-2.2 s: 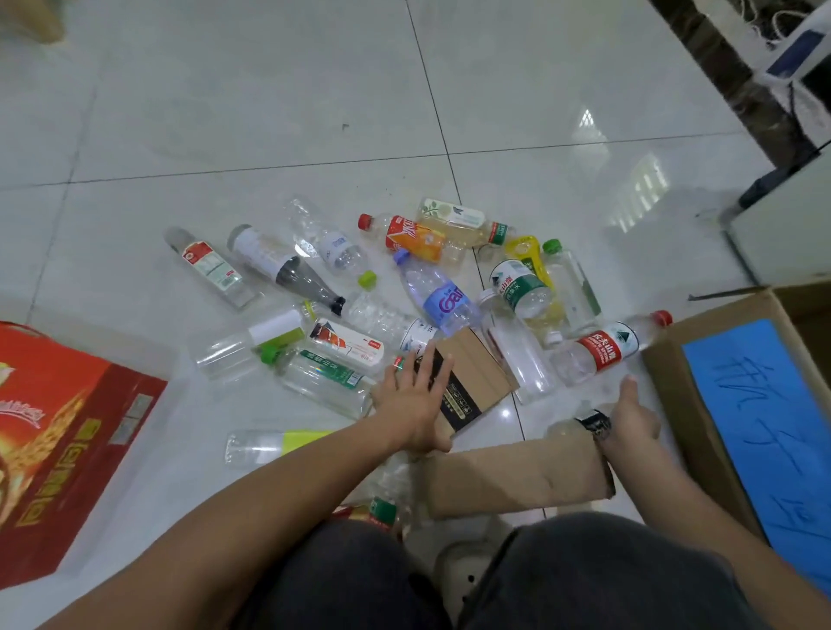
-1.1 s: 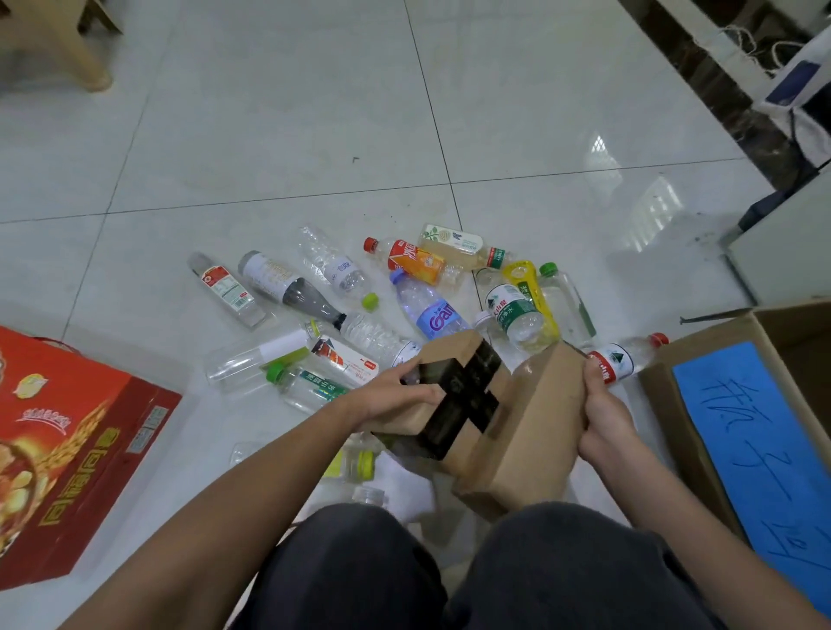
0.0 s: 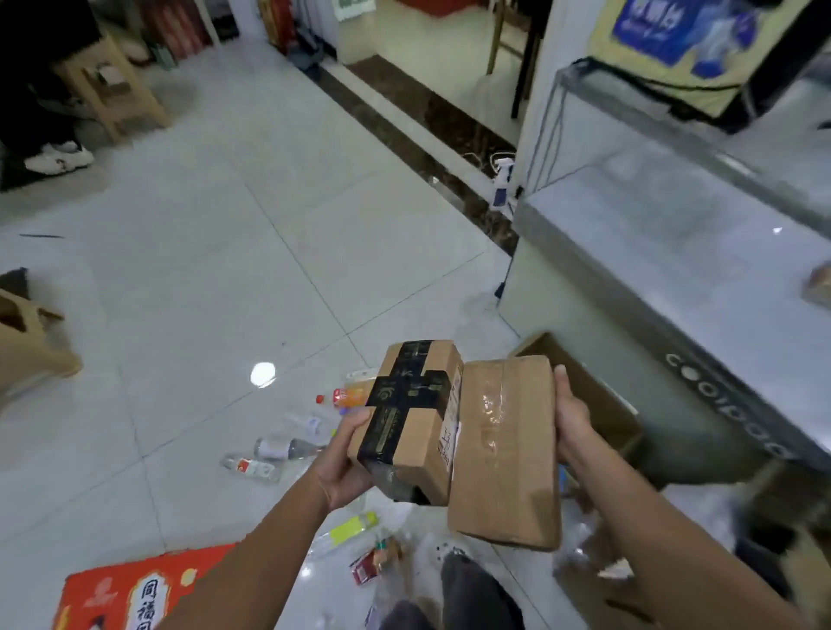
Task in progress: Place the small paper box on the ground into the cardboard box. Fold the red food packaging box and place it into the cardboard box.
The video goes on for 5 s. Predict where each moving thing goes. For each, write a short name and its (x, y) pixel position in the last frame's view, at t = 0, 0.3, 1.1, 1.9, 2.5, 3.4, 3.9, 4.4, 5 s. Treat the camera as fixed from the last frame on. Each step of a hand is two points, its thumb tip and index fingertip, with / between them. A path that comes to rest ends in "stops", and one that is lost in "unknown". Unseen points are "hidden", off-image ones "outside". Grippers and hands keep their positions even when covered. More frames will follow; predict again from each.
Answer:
small cardboard box with black tape: (409, 418) (577, 461) outside outside outside outside outside outside hidden
plain brown cardboard box: (506, 449) (705, 556) outside outside outside outside outside outside hidden
left hand: (385, 427)/(409, 425) (597, 482)/(593, 476) outside outside outside outside outside outside (356, 478)/(339, 470)
right hand: (554, 365)/(530, 393) outside/(803, 502) outside outside outside outside outside outside (418, 446)/(436, 400)

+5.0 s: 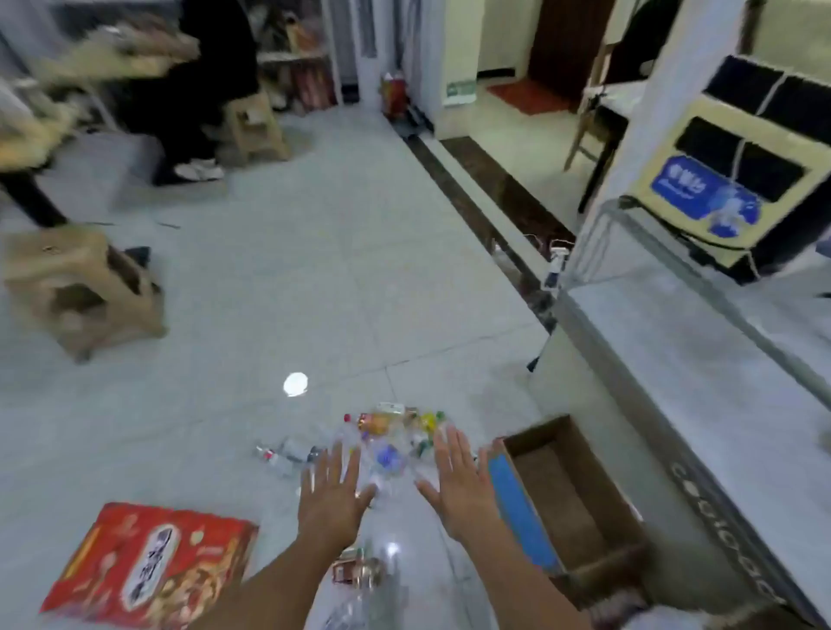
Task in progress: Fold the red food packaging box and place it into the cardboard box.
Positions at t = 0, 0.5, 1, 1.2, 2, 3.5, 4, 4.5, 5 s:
red food packaging box: (153, 565) (153, 565) (153, 565) (153, 565) (198, 567) (182, 613) (246, 516) (468, 529) outside
left hand: (372, 473)/(359, 466) (233, 575)/(230, 582) (202, 614)/outside (199, 615)/(198, 623) outside outside/(180, 617) (194, 501)/(245, 495) (442, 479)/(495, 516) outside
right hand: (424, 461)/(447, 433) (285, 508)/(293, 468) (239, 595)/(248, 568) (232, 587)/(232, 552) (238, 530)/(253, 528) (178, 616)/(170, 596) (254, 520)/(236, 477) (519, 597)/(509, 502) outside

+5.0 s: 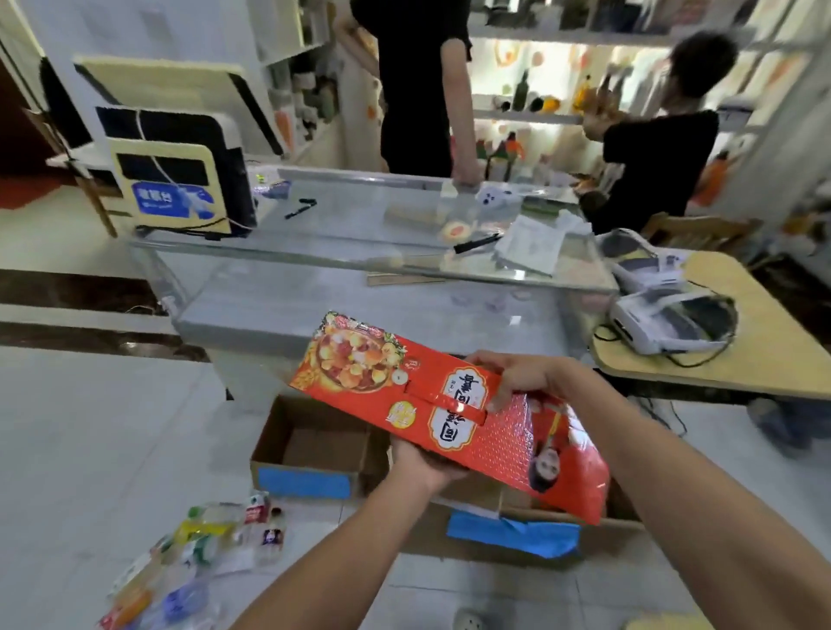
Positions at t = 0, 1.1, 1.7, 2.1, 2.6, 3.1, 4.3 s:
red food packaging box: (454, 413) (549, 352) (550, 366) (559, 359) (568, 362) (559, 373) (541, 408)
left hand: (422, 394)/(459, 405) (529, 381)/(548, 381) (507, 389)/(493, 393) (503, 331)/(470, 343) (496, 349)/(487, 359) (494, 372)/(480, 380) (311, 522)/(258, 469)
right hand: (491, 420)/(459, 379) (559, 360)/(543, 341) (572, 387)/(552, 361) (582, 386)/(626, 374) (614, 383)/(632, 400) (605, 390)/(633, 400) (372, 494)/(385, 423)

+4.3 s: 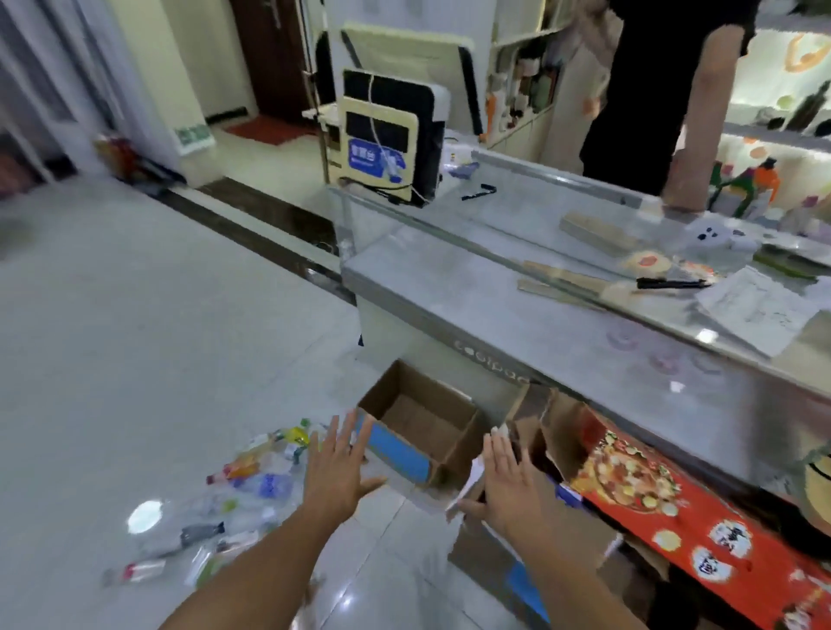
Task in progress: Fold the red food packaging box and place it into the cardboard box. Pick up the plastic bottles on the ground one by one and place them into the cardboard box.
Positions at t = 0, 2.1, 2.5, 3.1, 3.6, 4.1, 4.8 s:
clear bottle with green and white label: hidden (300, 456) (309, 415) (403, 389) hidden hidden hidden
Pepsi bottle with black cap: hidden (358, 483) (345, 432) (434, 398) (433, 432) hidden hidden
left hand: (386, 494)/(362, 421) (318, 459)/(298, 468) (320, 427)/(305, 428) (404, 402)/(394, 392) (410, 418)/(403, 412) (337, 417)/(334, 402) (321, 475)/(316, 463)
right hand: (450, 503)/(489, 439) (333, 482)/(357, 484) (327, 447)/(341, 437) (405, 411)/(421, 411) (415, 432)/(414, 438) (341, 408)/(348, 394) (328, 460)/(352, 460)

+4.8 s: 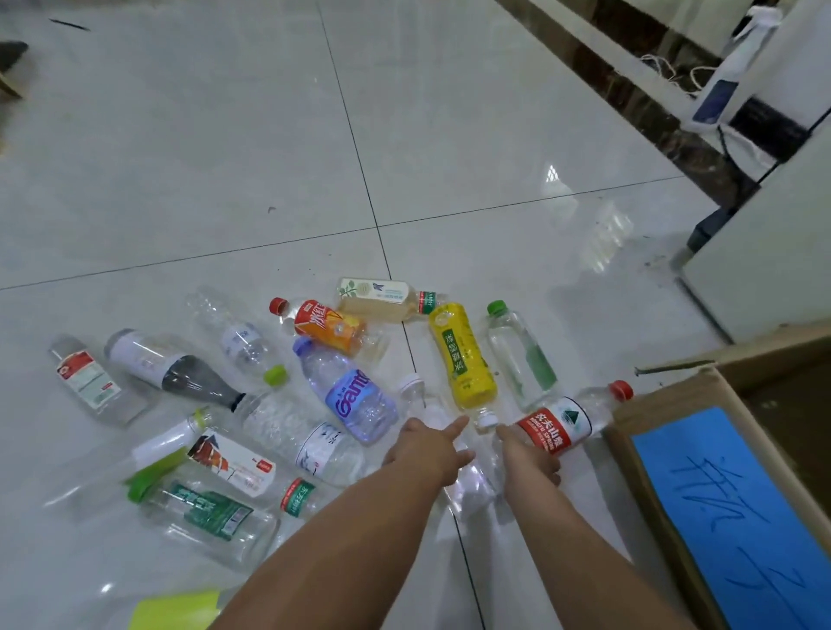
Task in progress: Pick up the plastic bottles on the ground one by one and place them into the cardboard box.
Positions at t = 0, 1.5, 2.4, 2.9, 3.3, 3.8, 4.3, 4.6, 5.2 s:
clear bottle with blank white label: (448, 448) (569, 333) outside (813, 471) hidden hidden hidden hidden hidden
water bottle with red label and red cap: (561, 423) (620, 368) outside outside (825, 517) hidden hidden hidden hidden
blue Ganten water bottle: (347, 391) (347, 391) (347, 391) (347, 391) (347, 391) (347, 391) (347, 391) (367, 381) (401, 395)
yellow drink bottle: (462, 356) (462, 356) (462, 356) (462, 356) (462, 356) (462, 356) (462, 356) (461, 355) (500, 392)
left hand: (462, 454)/(464, 416) (580, 338)/(547, 308) outside outside (781, 376)/(774, 311) (433, 356)/(400, 303) (350, 407)/(324, 368) (358, 394)/(360, 343) (417, 403)/(384, 362)
right hand: (493, 429)/(540, 467) (544, 449)/(568, 416) outside outside outside (472, 348)/(517, 312) (454, 399)/(497, 351) (485, 415)/(503, 365) (518, 461)/(533, 426)

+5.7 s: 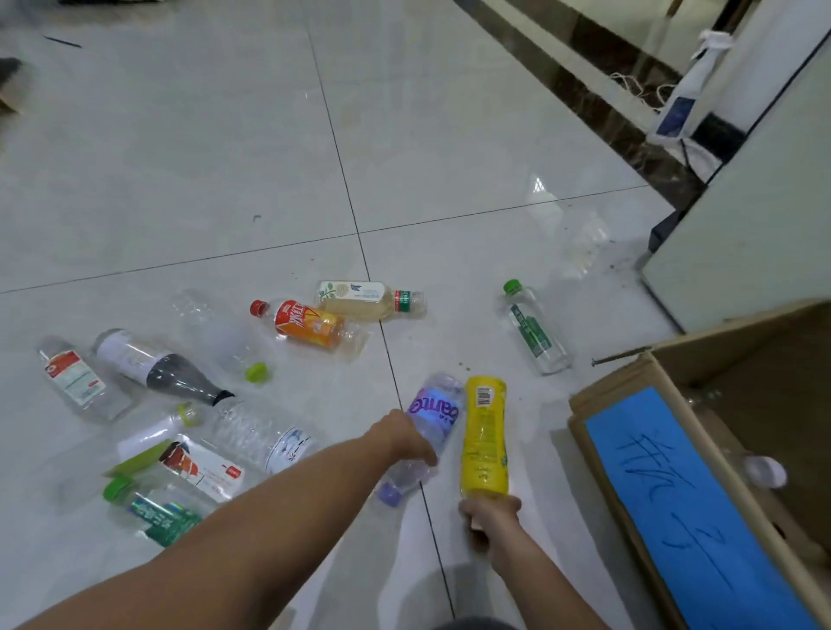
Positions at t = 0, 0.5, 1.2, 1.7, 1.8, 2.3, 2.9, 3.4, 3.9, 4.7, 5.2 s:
blue Ganten water bottle: (423, 433) (521, 281) outside (817, 502) stops
yellow drink bottle: (484, 442) (571, 331) outside outside outside outside outside outside outside hidden hidden
tea bottle with white and red label: (204, 470) (204, 470) (204, 470) (204, 470) (204, 470) (204, 470) (220, 449) (305, 416) (506, 283) outside (748, 421)
clear ribbed water bottle with white printed label: (264, 438) (264, 438) (264, 438) (264, 438) (264, 438) (264, 438) (287, 441) (363, 429) (564, 368) outside hidden
left hand: (438, 462)/(409, 432) (548, 300)/(502, 310) outside/(817, 460) (651, 374)/(635, 305) (564, 359)/(549, 295) (234, 413)/(184, 378) (269, 467)/(217, 474) (360, 440)/(291, 439) (544, 355)/(478, 304) (822, 433)/outside (632, 383)/(620, 308)
right hand: (465, 513)/(481, 508) (510, 394)/(518, 395) outside (734, 418)/outside (616, 378)/(705, 351) (292, 425)/(344, 371) (314, 501)/(331, 461) (368, 509)/(374, 494) (531, 405)/(552, 402) outside (759, 425)/outside

